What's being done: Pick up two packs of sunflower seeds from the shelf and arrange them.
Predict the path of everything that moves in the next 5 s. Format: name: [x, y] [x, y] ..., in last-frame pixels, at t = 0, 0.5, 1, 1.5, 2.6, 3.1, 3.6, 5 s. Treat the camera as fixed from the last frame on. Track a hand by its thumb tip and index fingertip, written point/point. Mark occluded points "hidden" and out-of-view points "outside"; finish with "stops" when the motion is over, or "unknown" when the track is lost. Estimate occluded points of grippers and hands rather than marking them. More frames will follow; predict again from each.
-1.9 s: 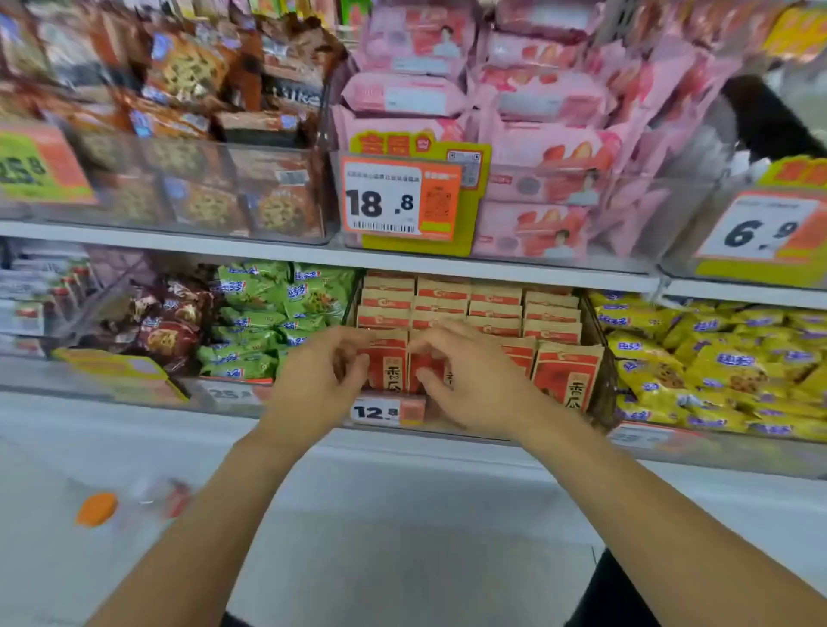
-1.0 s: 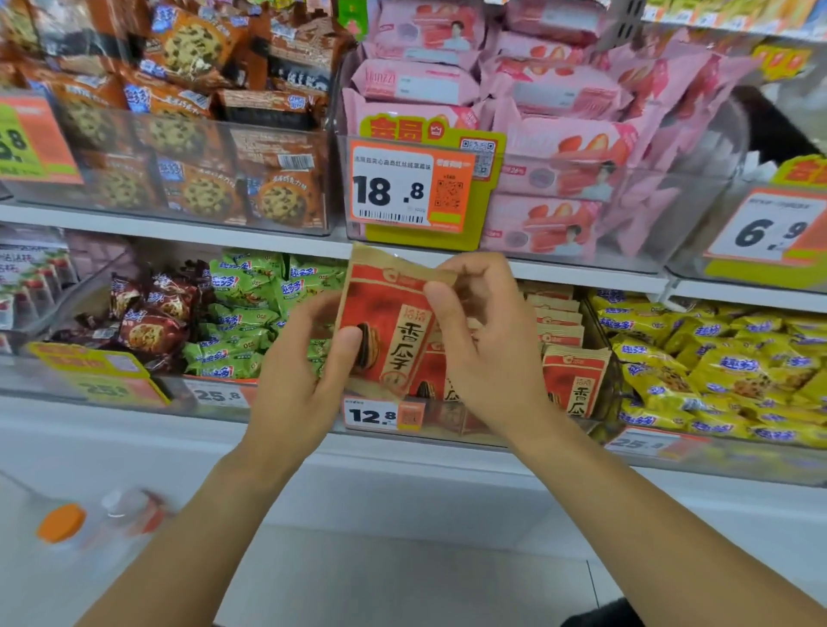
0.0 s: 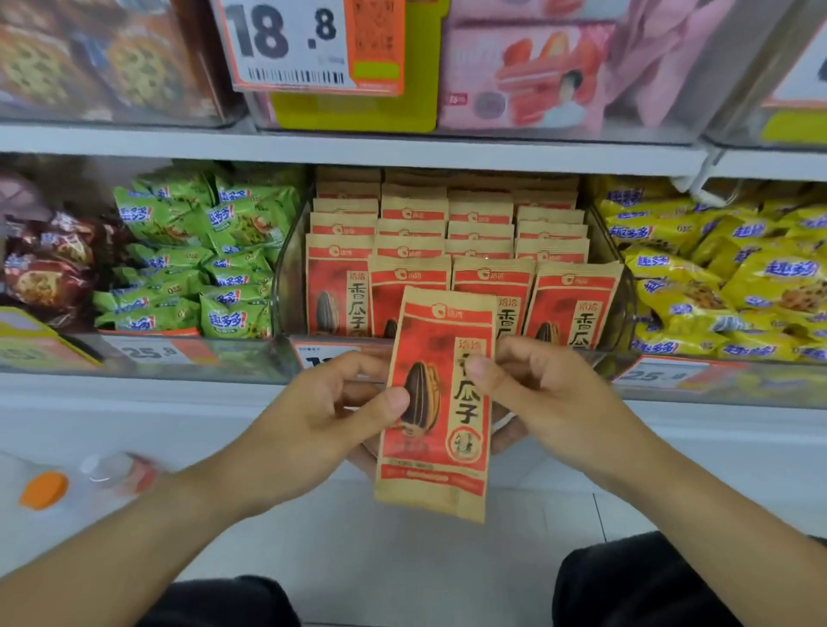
red and tan sunflower seed pack: [437, 403] [460, 350] [449, 378] [417, 403] [470, 417] [458, 341] [442, 328] [471, 361]
left hand: [399, 398]/[408, 388] [440, 413]/[426, 344] [374, 338]/[412, 343] [382, 350]/[390, 368] [468, 473]/[426, 471] [456, 400]/[430, 418] [437, 390]/[422, 412] [430, 375]/[445, 380]
right hand: [470, 371]/[461, 379] [491, 423]/[482, 343] [499, 452]/[469, 362] [477, 429]/[476, 359] [492, 351]/[489, 375] [443, 448]/[477, 424] [440, 430]/[454, 444] [504, 369]/[502, 345]

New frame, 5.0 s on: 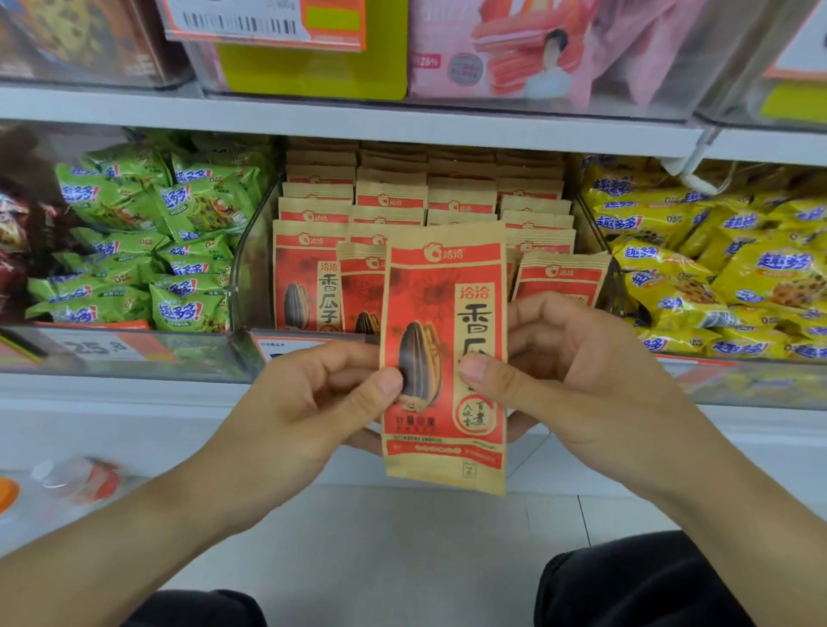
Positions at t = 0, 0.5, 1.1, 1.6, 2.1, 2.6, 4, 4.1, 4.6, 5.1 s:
red and tan sunflower seed pack: [445, 357] [441, 412] [416, 474] [448, 404] [456, 369] [419, 357] [389, 353] [395, 356] [434, 386] [408, 433]
left hand: [399, 371]/[417, 378] [392, 399]/[399, 321] [420, 412]/[414, 383] [437, 435]/[417, 430] [434, 461]/[408, 479] [431, 446]/[420, 459] [408, 374]/[415, 359] [375, 376]/[406, 350] [392, 385]/[423, 356] [428, 378]/[408, 331]
right hand: [479, 365]/[479, 339] [481, 343]/[463, 362] [442, 383]/[431, 386] [467, 341]/[461, 345] [497, 316]/[489, 324] [436, 451]/[425, 344] [405, 454]/[406, 421] [407, 431]/[411, 396] [472, 345]/[474, 331] [416, 406]/[440, 401]

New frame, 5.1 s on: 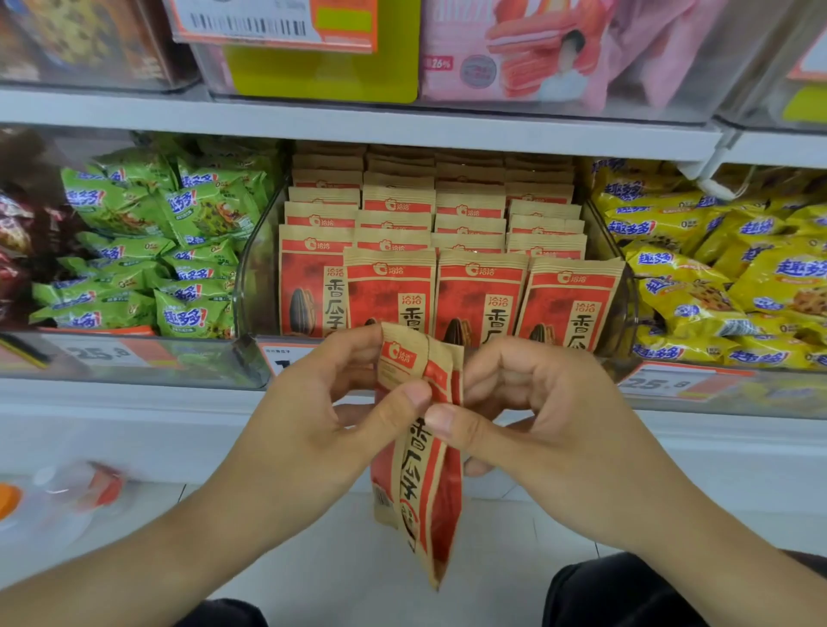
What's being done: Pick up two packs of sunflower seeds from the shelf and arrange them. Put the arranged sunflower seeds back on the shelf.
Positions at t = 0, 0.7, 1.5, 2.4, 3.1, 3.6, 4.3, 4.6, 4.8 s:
red and tan sunflower seed pack: [419, 446] [415, 462] [450, 383] [441, 359] [413, 329] [283, 297] [288, 326] stops
red and tan sunflower seed pack: [313, 282] [313, 282] [313, 282] [313, 282] [313, 282] [313, 282] [313, 282] [297, 266] [284, 251]
left hand: [439, 389]/[418, 339] [405, 378]/[433, 347] [458, 482]/[437, 319] [459, 448]/[416, 294] [394, 376]/[384, 333] [242, 277]/[244, 234] [242, 285]/[250, 301] [238, 292]/[253, 299] [241, 284]/[251, 299]
right hand: [427, 419]/[452, 413] [434, 415]/[439, 411] [496, 355]/[478, 291] [444, 421]/[470, 259] [435, 361]/[487, 220] [295, 271]/[305, 255] [306, 211]/[304, 209] [321, 225]/[314, 229] [305, 199]/[306, 205]

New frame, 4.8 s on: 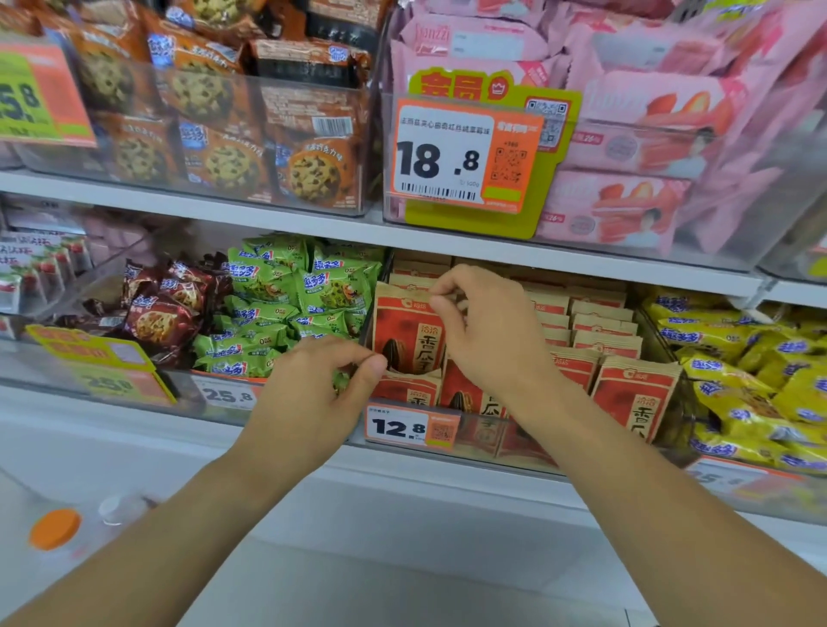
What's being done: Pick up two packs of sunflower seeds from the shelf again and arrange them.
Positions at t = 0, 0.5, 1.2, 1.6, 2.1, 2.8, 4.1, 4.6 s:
red and tan sunflower seed pack: [408, 331] [547, 276] [518, 532] [514, 506] [504, 444] [507, 471] [542, 484] [529, 409]
left hand: [381, 355]/[382, 367] [350, 336]/[373, 324] [493, 471]/[514, 483] [490, 459]/[507, 461] [480, 455]/[482, 440] [462, 419]/[462, 423] [549, 545]/[511, 523] [528, 510]/[515, 514]
right hand: [433, 295]/[431, 298] [667, 246]/[665, 249] [548, 429]/[545, 413] [541, 467]/[529, 470] [535, 525]/[521, 410] [545, 541]/[523, 420] [559, 408]/[556, 449] [524, 495]/[549, 496]

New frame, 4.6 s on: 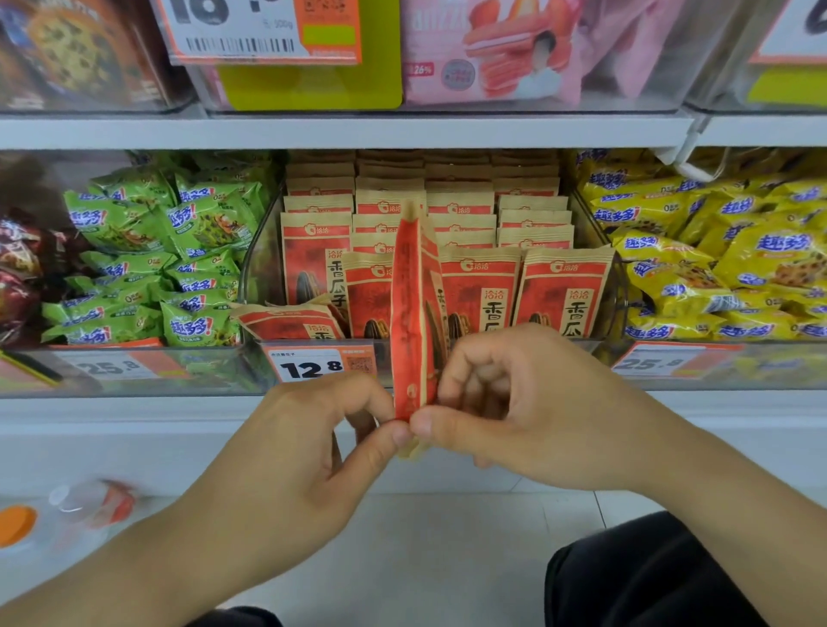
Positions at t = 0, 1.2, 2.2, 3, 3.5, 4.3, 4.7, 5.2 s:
red and tan sunflower seed pack: [417, 323] [392, 337] [404, 428] [427, 445] [368, 319] [374, 353] [399, 355] [407, 406]
left hand: [416, 438]/[405, 444] [410, 413]/[406, 361] [402, 378]/[404, 306] [412, 377]/[401, 399] [383, 361]/[356, 389] [387, 364]/[406, 351] [346, 351]/[396, 339] [385, 377]/[399, 310]
right hand: [410, 423]/[444, 418] [414, 462]/[425, 471] [416, 364]/[438, 369] [423, 347]/[419, 373] [401, 419]/[416, 412] [379, 455]/[389, 444] [443, 332]/[460, 298] [429, 363]/[440, 346]

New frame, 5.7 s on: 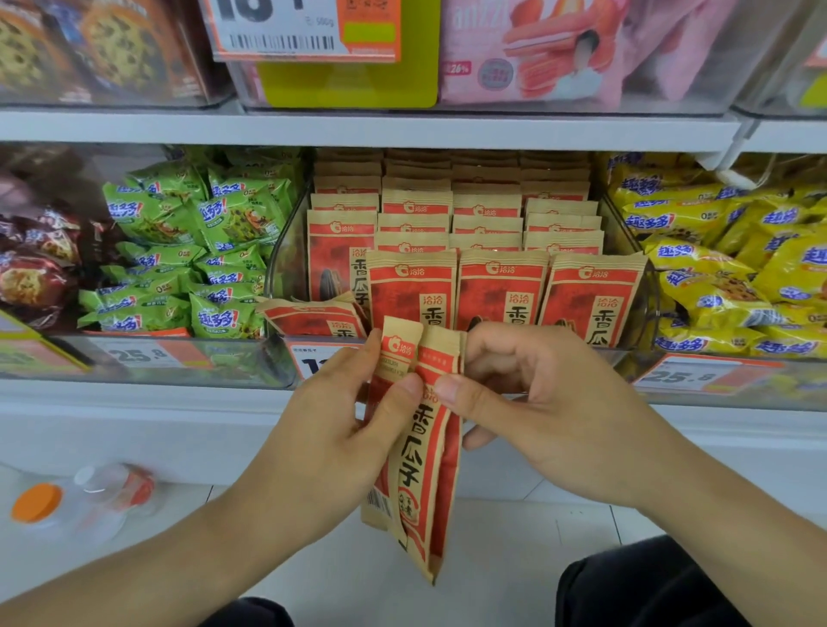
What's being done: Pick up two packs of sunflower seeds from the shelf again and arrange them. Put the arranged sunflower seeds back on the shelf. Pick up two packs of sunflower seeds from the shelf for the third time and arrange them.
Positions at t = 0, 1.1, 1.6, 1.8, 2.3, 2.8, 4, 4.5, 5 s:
red and tan sunflower seed pack: [415, 442] [441, 368] [452, 365] [460, 358] [417, 385] hidden [264, 305] stops
red and tan sunflower seed pack: [340, 256] [340, 256] [340, 256] [340, 256] [340, 256] [340, 256] [340, 256] [329, 261] [378, 128]
left hand: [416, 379]/[439, 350] [466, 474]/[405, 287] [424, 458]/[417, 290] [424, 438]/[409, 284] [441, 467]/[462, 422] [323, 303]/[306, 232] [303, 304]/[306, 293] [306, 302]/[298, 270] [176, 266]/[187, 214]
right hand: [441, 387]/[441, 392] [460, 392]/[454, 296] [472, 381]/[459, 286] [479, 375]/[465, 282] [445, 378]/[470, 247] unknown

